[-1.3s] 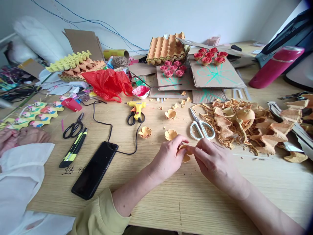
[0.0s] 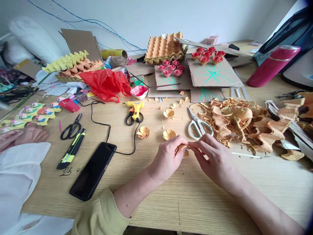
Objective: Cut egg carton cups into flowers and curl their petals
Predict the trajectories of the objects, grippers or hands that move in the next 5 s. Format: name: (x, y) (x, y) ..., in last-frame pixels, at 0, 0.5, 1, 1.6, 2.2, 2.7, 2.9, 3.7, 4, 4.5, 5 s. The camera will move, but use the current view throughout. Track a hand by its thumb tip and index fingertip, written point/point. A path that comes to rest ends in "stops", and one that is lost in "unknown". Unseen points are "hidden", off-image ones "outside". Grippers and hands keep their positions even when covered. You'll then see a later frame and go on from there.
orange egg carton flower: (183, 150) (183, 149) (182, 149) (182, 148) (181, 149) (181, 149) (181, 149) (181, 143) (182, 144) (182, 146) (182, 147)
left hand: (184, 147)/(188, 149) (183, 147)/(187, 148) (183, 146)/(187, 147) (184, 147)/(187, 148) (185, 147)/(186, 148) (184, 149)/(185, 148) (185, 148)/(185, 147) (184, 144)/(188, 141) (187, 146)/(188, 140) (181, 146)/(188, 143) (184, 146)/(188, 143)
right hand: (193, 148)/(188, 148) (192, 147)/(188, 147) (194, 147)/(187, 144) (195, 147)/(188, 145) (194, 148)/(187, 145) (194, 148)/(186, 147) (194, 148)/(186, 145) (195, 145)/(190, 141) (194, 146)/(188, 143) (194, 147)/(187, 144) (194, 148)/(186, 146)

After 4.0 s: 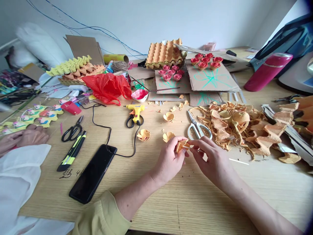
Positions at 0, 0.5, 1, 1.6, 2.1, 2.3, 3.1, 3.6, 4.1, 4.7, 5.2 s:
left hand: (186, 148)/(188, 143) (181, 149)/(188, 146) (183, 149)/(187, 145) (188, 147)/(186, 148) stops

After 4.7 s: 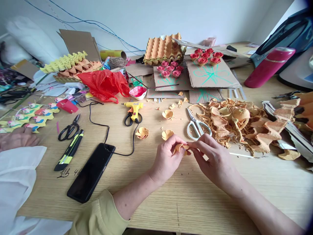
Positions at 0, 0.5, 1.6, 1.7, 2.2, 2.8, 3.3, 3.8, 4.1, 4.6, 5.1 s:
left hand: (187, 147)/(186, 147) (184, 148)/(186, 147) (183, 148)/(184, 148) (184, 148)/(184, 148) (178, 148)/(185, 144) (179, 146)/(182, 138) (181, 150)/(187, 142) (179, 148)/(185, 141) (181, 148)/(185, 141) stops

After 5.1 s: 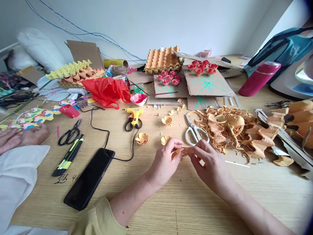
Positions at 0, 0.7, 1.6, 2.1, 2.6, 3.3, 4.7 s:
left hand: (182, 152)/(182, 147) (182, 152)/(183, 153) (182, 153)/(185, 156) (183, 152)/(185, 153) (183, 151)/(186, 152) (183, 152)/(185, 152) (180, 152)/(183, 149)

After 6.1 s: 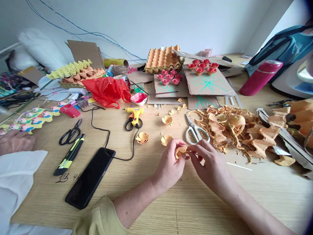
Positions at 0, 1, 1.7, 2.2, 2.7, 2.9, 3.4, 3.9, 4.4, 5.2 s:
left hand: (186, 154)/(185, 147) (181, 152)/(183, 146) (185, 151)/(184, 149) (185, 150)/(183, 149) (185, 150)/(185, 152) stops

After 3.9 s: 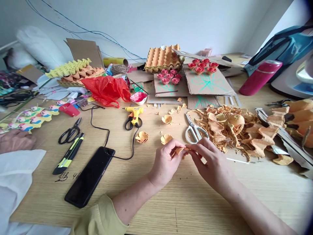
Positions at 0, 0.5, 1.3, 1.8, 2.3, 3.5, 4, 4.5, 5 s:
orange egg carton flower: (180, 151) (181, 153) (180, 153) (179, 152) (180, 151) (176, 147) (182, 149) (183, 150) (159, 129)
thin wooden skewer: (231, 159) (232, 158) (231, 158) (230, 158) (232, 158) (229, 163) (237, 162) (237, 160) (239, 160)
left hand: (186, 150)/(185, 151) (186, 150)/(185, 153) (186, 151)/(184, 152) (182, 152)/(183, 151) (182, 151)/(182, 150) (176, 148)/(180, 143) (184, 156)/(185, 139) (183, 158)/(188, 143) (166, 134)/(162, 122)
right hand: (191, 151)/(185, 150) (191, 152)/(185, 152) (192, 151)/(185, 152) (190, 152)/(184, 150) (191, 151)/(185, 148) (189, 154)/(183, 150) (193, 149)/(189, 148) (194, 149)/(189, 149) (198, 148)/(191, 146)

